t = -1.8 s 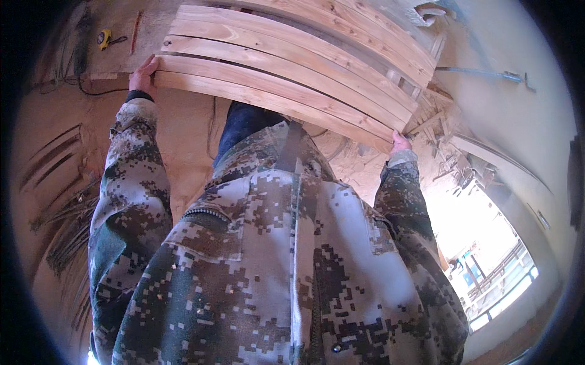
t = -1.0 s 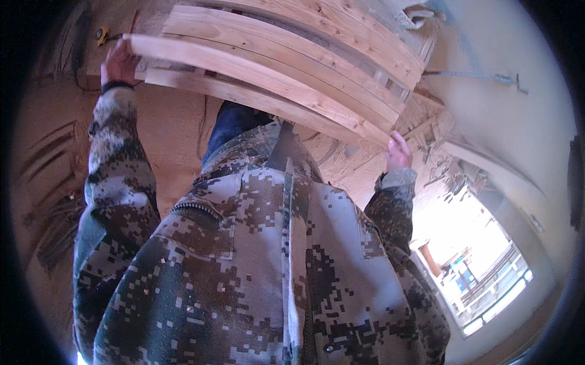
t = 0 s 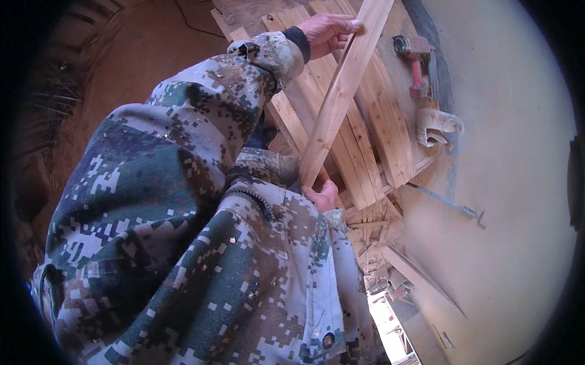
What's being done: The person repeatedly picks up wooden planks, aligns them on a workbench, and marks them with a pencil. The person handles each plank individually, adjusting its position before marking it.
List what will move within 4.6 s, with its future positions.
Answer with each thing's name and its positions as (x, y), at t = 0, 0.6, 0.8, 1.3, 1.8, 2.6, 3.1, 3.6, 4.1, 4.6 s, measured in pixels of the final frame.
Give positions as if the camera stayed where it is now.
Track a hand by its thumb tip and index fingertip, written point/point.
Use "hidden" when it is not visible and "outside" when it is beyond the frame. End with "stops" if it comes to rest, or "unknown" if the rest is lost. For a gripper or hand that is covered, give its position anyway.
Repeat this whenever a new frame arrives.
long pale wooden plank: (353, 66) (355, 61) (355, 61) (351, 63) (338, 64) (299, 43) (327, 52) (307, 86) (303, 93) (285, 103)
left hand: (357, 22)/(364, 26) (361, 16)/(369, 19) (359, 17)/(368, 18) (354, 17)/(363, 15) outside/(339, 10) (256, 10)/(306, 22) (309, 19)/(317, 23) (287, 13)/(293, 16) (278, 2)/outside outside
right hand: (302, 189)/(310, 167) (305, 188)/(311, 168) (306, 188)/(312, 169) (310, 188)/(317, 168) (320, 185)/(342, 173) (325, 190)/(345, 183) (371, 183)/(365, 177) (363, 194)/(355, 189) (348, 202)/(341, 197) (325, 217)/(335, 212)

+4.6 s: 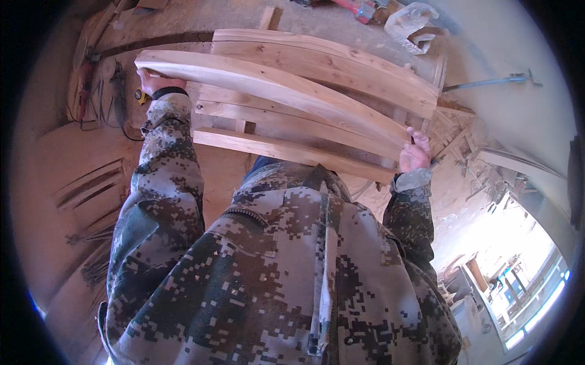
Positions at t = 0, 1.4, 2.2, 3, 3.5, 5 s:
long pale wooden plank: (283, 87) (314, 82) (338, 82) (335, 84) (341, 72) (341, 72)
pale wooden plank with streaked grain: (292, 151) (292, 151) (292, 151) (292, 151) (292, 151) (297, 170)
pale wooden plank with dark knot at one end: (297, 124) (297, 124) (297, 124) (297, 124) (297, 124) (301, 154)
left hand: (139, 68)/(152, 53) (180, 54)/(185, 59) (203, 53)/(205, 65) (186, 66)/(189, 65) (159, 157)/(161, 152) (193, 159)/(185, 143)
right hand: (409, 145)/(412, 132) (443, 134)/(443, 126) (427, 125)/(426, 114) (430, 126)/(427, 122) (403, 203)/(404, 199) (411, 184)/(406, 180)

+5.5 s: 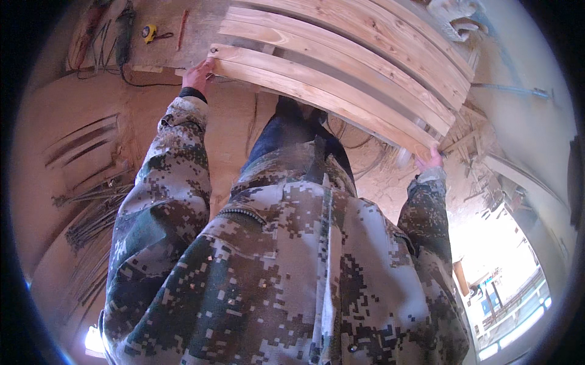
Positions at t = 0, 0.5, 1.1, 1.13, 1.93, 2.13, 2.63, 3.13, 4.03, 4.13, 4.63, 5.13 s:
pale wooden plank with streaked grain: (324, 100) (324, 111) (316, 113) stops
pale wooden plank with dark knot at one end: (329, 86) (334, 79) (326, 83) (327, 83) (324, 87) (333, 88) (341, 97) (324, 93) (328, 79) (330, 74) (343, 68) (338, 63)
left hand: (210, 60)/(211, 59) (207, 64)/(208, 66) (206, 53)/(211, 56) (207, 51)/(213, 56) (194, 65)/(190, 44) (193, 63)/(182, 44) (190, 64)/(181, 47) (193, 61)/(189, 42) (197, 53)/(196, 35) (197, 49)/(197, 34) (201, 30)/(208, 27) (201, 32)/(205, 29)
right hand: (433, 144)/(428, 147) (431, 161)/(426, 160) (436, 146)/(430, 144) (437, 145)/(430, 143) (448, 164)/(445, 153) (446, 169)/(446, 157) (438, 165)/(443, 152) (439, 158)/(439, 147) (448, 141)/(445, 136) (445, 138)/(444, 131) (454, 123)/(453, 121) (460, 114)/(457, 115)

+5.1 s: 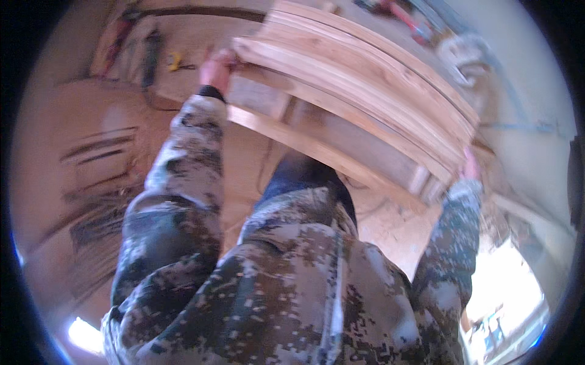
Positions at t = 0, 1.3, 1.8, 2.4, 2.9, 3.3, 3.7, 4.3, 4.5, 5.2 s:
pale wooden plank with streaked grain: (324, 153) (324, 153) (324, 153) (342, 142) (352, 137) (346, 121) (348, 117) (346, 97) (349, 96) (318, 90)
pale wooden plank with dark knot at one end: (356, 91) (356, 113) (366, 90) stops
left hand: (225, 50)/(230, 48) (245, 66)/(247, 63) (233, 83)/(234, 80) (222, 91)/(227, 83) (218, 85)/(224, 78) (234, 79)/(232, 70) (229, 76)/(233, 71) (222, 70)/(248, 55) (230, 67)/(262, 55) (225, 71)/(260, 48)
right hand: (468, 146)/(465, 148) (454, 183)/(455, 180) (439, 186)/(441, 187) (436, 200)/(435, 193) (443, 195)/(441, 185) (450, 189)/(447, 177) (455, 186)/(452, 179) (464, 161)/(461, 156) (468, 157)/(468, 159) (452, 153)/(434, 144)

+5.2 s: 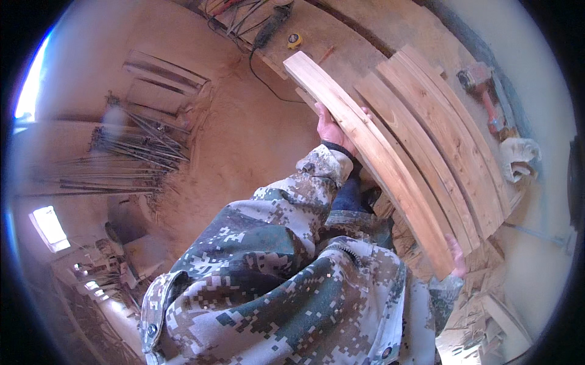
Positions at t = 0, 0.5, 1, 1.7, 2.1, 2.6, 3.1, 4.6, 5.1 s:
pale wooden plank with streaked grain: (379, 155) (381, 146) (378, 147) (364, 157) (366, 148) (357, 118) (383, 101) (415, 144) (420, 143)
left hand: (317, 104)/(351, 99) (332, 100)/(354, 97) (322, 108)/(354, 101) (329, 92)/(349, 92) (327, 104)/(357, 100) (344, 107)/(368, 107) (367, 108)/(396, 113) (417, 170)/(420, 154) (418, 162)/(414, 139)
right hand: (458, 250)/(448, 236) (436, 262)/(445, 234) (435, 260)/(444, 234) (413, 252)/(444, 233) (419, 259)/(456, 248) (422, 251)/(458, 244) (408, 237)/(427, 221) (402, 260)/(400, 254) (407, 264)/(405, 261)

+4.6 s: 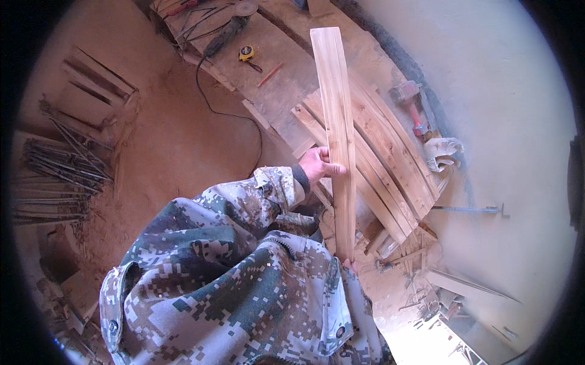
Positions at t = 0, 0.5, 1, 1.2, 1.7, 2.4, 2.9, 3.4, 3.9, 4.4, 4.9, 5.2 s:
pale wooden plank with streaked grain: (341, 151) (345, 149) (361, 129) (392, 171) (393, 196) (349, 181) (346, 180) (344, 181) (348, 178) (349, 182) (357, 188) (343, 182)
left hand: (345, 170)/(345, 156) (345, 163)/(339, 144) (356, 164)/(346, 125) (366, 178)/(386, 159) (337, 186)/(340, 172) (333, 167)/(340, 162) (308, 156)/(302, 138) (331, 156)/(329, 155) (317, 154)/(319, 155) (317, 154)/(318, 153) (324, 141)/(327, 146) (303, 149)/(318, 138)
right hand: (345, 258)/(343, 254) (352, 262)/(349, 260) (367, 223)/(376, 215) (408, 168)/(414, 159) (420, 222)/(424, 192) (387, 218)/(382, 208) (374, 223)/(370, 214) (374, 232)/(382, 218) (383, 231)/(384, 219) (379, 233)/(384, 219) (382, 235)/(398, 222) (390, 243)/(400, 230)

